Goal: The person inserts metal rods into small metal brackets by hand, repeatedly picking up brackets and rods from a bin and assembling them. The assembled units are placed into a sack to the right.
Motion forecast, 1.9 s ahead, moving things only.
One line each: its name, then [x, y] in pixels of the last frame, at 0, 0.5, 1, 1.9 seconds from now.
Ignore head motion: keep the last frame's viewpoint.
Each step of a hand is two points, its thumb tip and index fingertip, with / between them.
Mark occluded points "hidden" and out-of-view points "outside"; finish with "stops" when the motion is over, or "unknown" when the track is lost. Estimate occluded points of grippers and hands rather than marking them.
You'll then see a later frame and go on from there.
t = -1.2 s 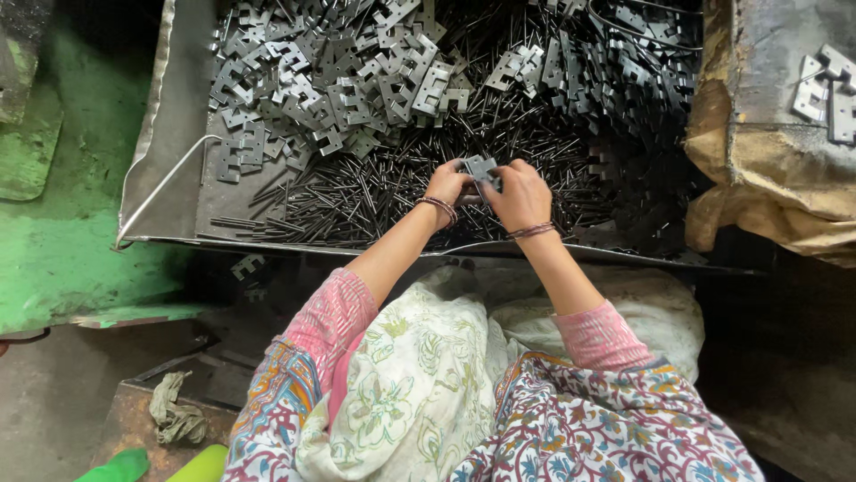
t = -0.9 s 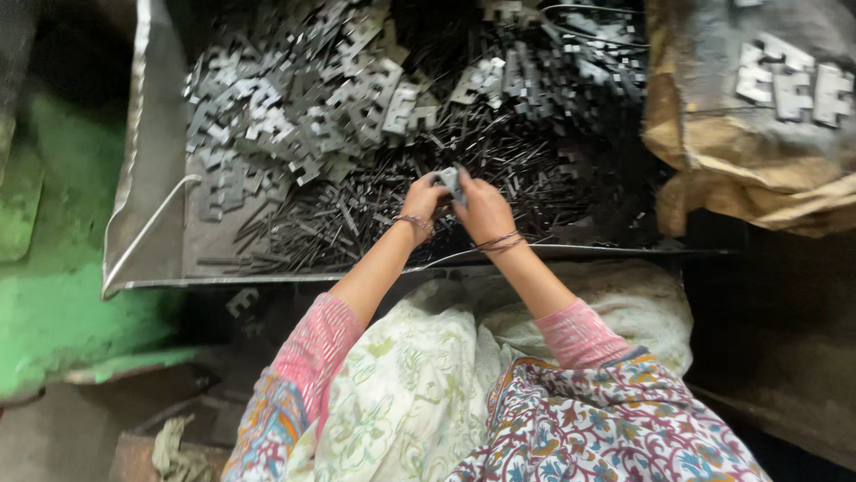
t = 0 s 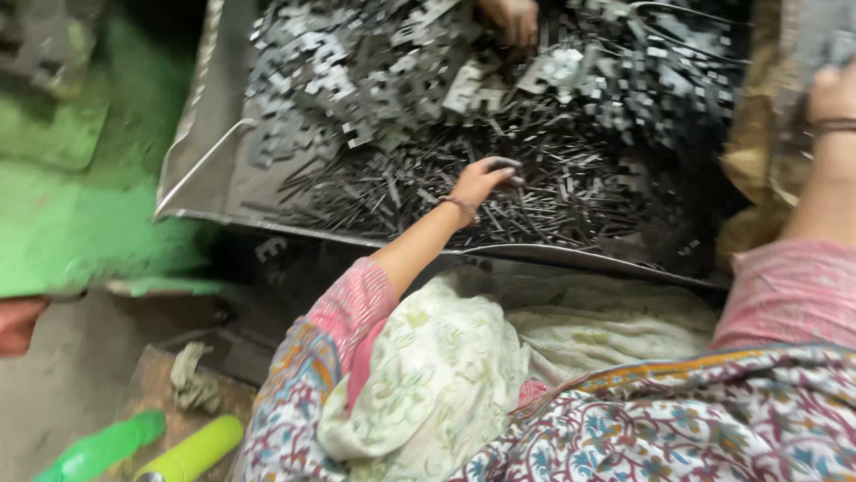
left hand: [510, 169]/[519, 166] [378, 120]/[377, 105] [371, 135]/[370, 135] [412, 157]/[416, 155]
right hand: [813, 88]/[820, 74] [549, 186]/[551, 173] [550, 184]/[549, 176] [514, 175]/[522, 168]

